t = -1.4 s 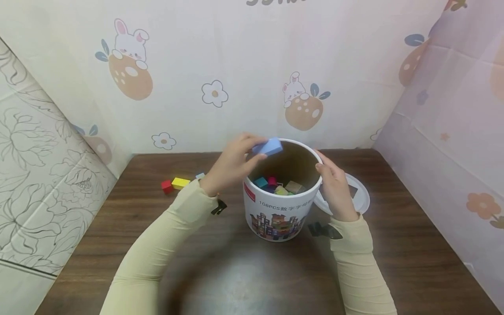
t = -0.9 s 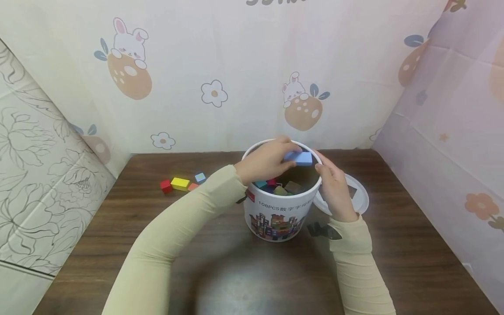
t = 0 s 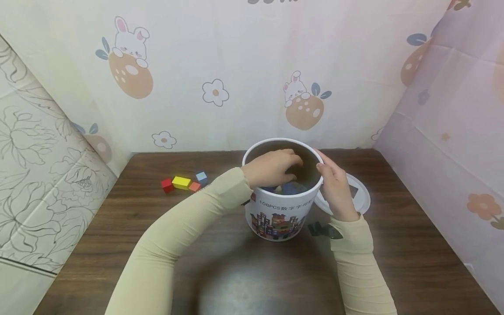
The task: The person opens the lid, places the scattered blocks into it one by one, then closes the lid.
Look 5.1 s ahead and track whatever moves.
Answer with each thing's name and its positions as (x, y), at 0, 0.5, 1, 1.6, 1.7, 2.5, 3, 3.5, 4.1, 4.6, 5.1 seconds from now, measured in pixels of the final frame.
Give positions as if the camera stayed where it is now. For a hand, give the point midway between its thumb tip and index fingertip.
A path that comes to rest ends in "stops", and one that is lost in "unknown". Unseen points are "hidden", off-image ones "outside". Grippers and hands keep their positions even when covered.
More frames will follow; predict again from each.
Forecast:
yellow rectangular block: (182, 183) (182, 183) (182, 183) (183, 182) (184, 182) (187, 170) (214, 151) (262, 149) (297, 156) (294, 174) (277, 183)
left hand: (307, 172) (271, 136) (204, 152) (194, 181) (194, 182) (194, 170) (222, 152) (271, 151) (308, 157) (302, 176) (305, 173)

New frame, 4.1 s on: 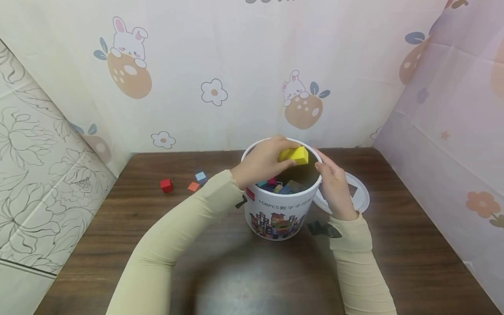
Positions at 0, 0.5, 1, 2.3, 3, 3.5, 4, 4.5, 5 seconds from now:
yellow rectangular block: (295, 156) (293, 173) (276, 183) stops
red cube block: (166, 186) (166, 186) (166, 186) (166, 186) (167, 184) (167, 183) (185, 165) (221, 147) (272, 150)
left hand: (307, 156) (301, 175) (304, 172) (178, 173) (171, 185) (173, 182) (193, 165) (231, 147) (283, 152)

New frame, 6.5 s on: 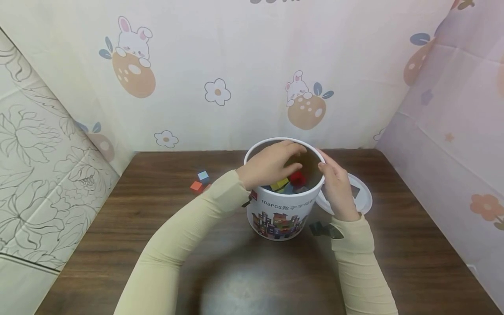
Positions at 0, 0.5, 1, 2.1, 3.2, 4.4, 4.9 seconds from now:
orange triangular block: (211, 190) (211, 190) (211, 190) (214, 188) (260, 146) (299, 168) (293, 170)
left hand: (311, 161) (280, 143) (218, 158) (221, 190) (265, 149) (308, 167) (308, 168)

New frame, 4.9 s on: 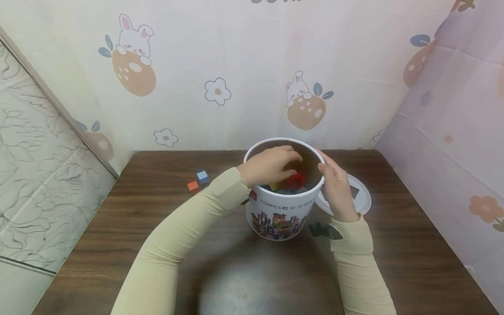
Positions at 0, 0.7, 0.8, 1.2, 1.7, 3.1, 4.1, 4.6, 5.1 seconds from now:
orange cube block: (193, 186) (193, 186) (193, 186) (193, 186) (195, 188) (204, 163) (277, 153) (296, 162) hidden
left hand: (308, 168) (255, 139) (242, 141) (210, 161) (200, 176) (215, 163) (291, 156) (308, 166) (308, 170)

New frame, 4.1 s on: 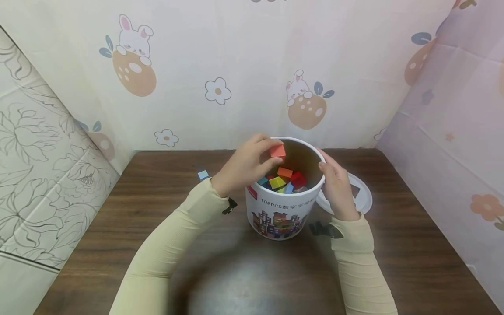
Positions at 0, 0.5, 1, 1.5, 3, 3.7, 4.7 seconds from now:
orange cube block: (277, 151) (296, 161) hidden hidden hidden hidden hidden
light blue cube block: (203, 175) (203, 175) (203, 175) (203, 175) (205, 175) (211, 167) (277, 149)
left hand: (291, 155) (308, 164) (308, 169) (302, 155) (213, 173) (220, 164) (288, 148)

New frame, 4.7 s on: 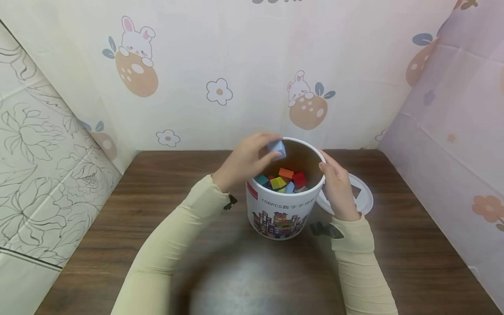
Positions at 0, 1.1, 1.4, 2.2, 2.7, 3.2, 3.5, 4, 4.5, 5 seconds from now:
light blue cube block: (278, 150) (300, 190) stops
white shape-sorter lid: (352, 194) (352, 194) (352, 194) (352, 194) (352, 194) (352, 194) (352, 194) (352, 194) (342, 195) (342, 195)
left hand: (289, 148) (312, 167) (310, 162) (259, 150) (259, 154) stops

